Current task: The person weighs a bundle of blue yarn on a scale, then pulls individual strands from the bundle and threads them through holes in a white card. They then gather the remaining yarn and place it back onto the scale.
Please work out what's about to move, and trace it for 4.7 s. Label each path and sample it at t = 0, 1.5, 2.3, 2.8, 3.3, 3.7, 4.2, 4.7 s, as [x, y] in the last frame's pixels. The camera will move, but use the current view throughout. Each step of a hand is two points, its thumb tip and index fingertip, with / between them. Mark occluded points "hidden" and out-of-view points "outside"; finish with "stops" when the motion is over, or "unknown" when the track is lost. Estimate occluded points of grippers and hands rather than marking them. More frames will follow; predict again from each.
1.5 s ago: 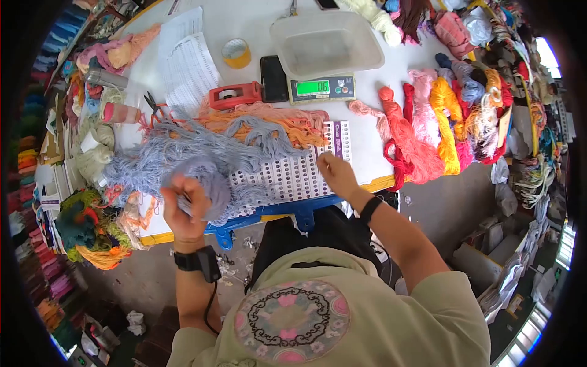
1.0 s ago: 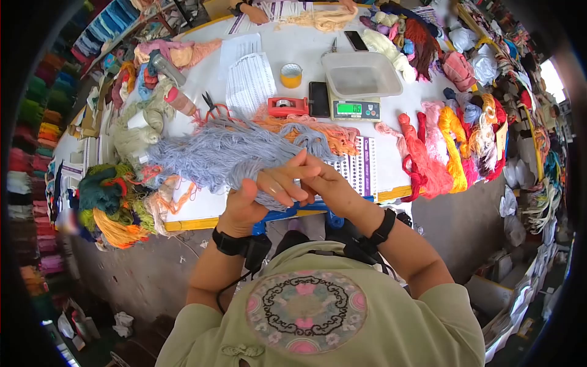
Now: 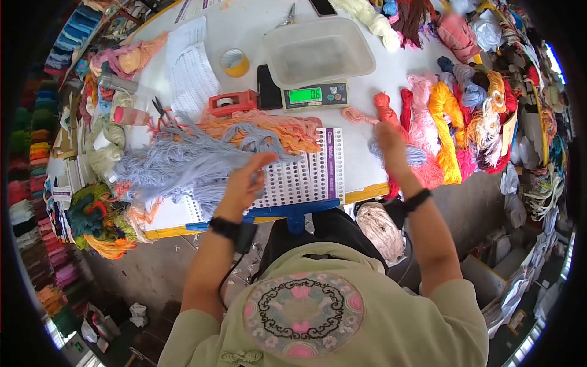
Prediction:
light blue yarn strand bunch: [396, 154] [355, 156] [354, 158] [354, 157] [304, 152] [258, 147] [281, 148] [276, 146]
left hand: [257, 158]/[266, 154] [309, 158]/[307, 158] [299, 153]/[292, 159] [311, 161]/[313, 160] [307, 159]/[309, 155] [196, 144]/[202, 141] [306, 162]/[302, 161] [291, 162]/[283, 158]
right hand: [384, 134]/[383, 133] [317, 156]/[317, 149] [316, 158]/[318, 151] [317, 158]/[317, 151] [315, 157]/[315, 149] [316, 157]/[316, 150] [315, 159]/[317, 152] [316, 152]/[316, 149]

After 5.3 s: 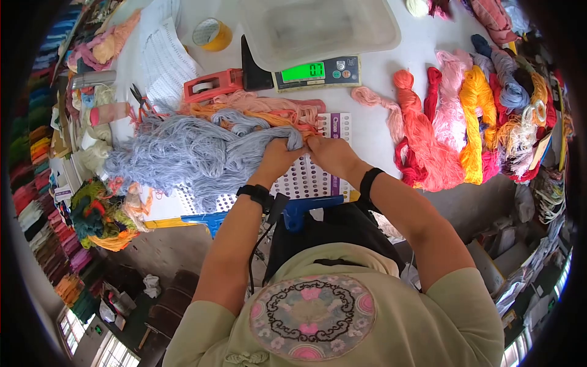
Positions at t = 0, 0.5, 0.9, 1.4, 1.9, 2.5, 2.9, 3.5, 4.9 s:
large light blue yarn skein: [211, 190] [211, 190] [211, 190] [219, 183] [164, 265] [148, 322] [156, 337] [141, 196] [143, 250]
light blue yarn strand bunch: [273, 137] [271, 137] [270, 137] [261, 154] hidden hidden hidden hidden hidden
light blue yarn strand bunch: hidden hidden hidden hidden hidden hidden hidden [408, 153] [338, 5]
left hand: [308, 151]/[295, 148] [307, 148]/[295, 151] [294, 156]/[287, 150] [220, 153]/[233, 153] [166, 271]/[200, 227] [168, 310]/[164, 298] [176, 331]/[181, 321] [72, 235]/[74, 237] [122, 272]/[133, 260]
right hand: [312, 151]/[312, 143] [314, 150]/[314, 141] [314, 148]/[313, 141] [313, 147]/[314, 141] [205, 261]/[207, 251] [180, 321]/[180, 317] [194, 337]/[195, 331] [490, 188]/[485, 183] outside

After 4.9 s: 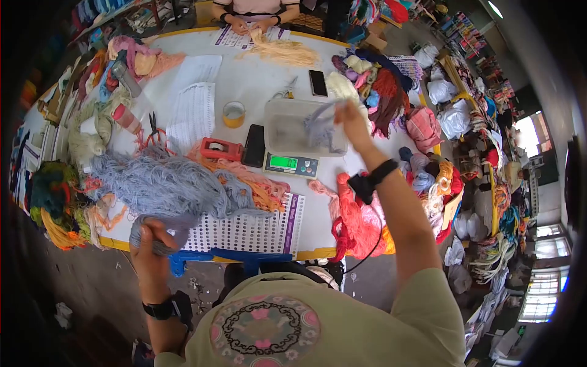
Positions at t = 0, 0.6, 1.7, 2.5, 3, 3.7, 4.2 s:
large light blue yarn skein: [165, 220] [186, 212] [182, 231] [197, 224] [201, 223] [187, 229] [182, 230]
light blue yarn strand bunch: [321, 127] [312, 135] stops
left hand: [140, 226]/[155, 222] [198, 222]/[211, 229] [205, 227]/[222, 215] [226, 223]/[239, 211] [237, 222]/[242, 211] [156, 249]/[159, 251] [151, 238]/[154, 241]
right hand: [335, 108]/[338, 111] [310, 197]/[308, 183] [225, 235]/[226, 234] [240, 227]/[240, 224] [252, 218]/[247, 219] [368, 66]/[363, 68] [328, 128]/[326, 126]

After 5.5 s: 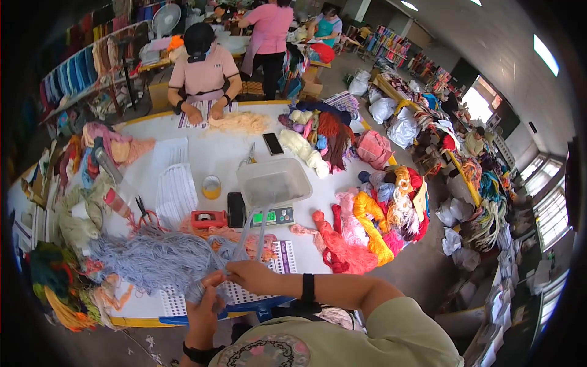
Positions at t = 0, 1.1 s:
large light blue yarn skein: [188, 278] [174, 291]
light blue yarn strand bunch: [250, 237] [210, 286]
left hand: [212, 288]/[212, 272] [175, 296]/[185, 290]
right hand: [233, 276]/[235, 273] [219, 297]/[222, 302]

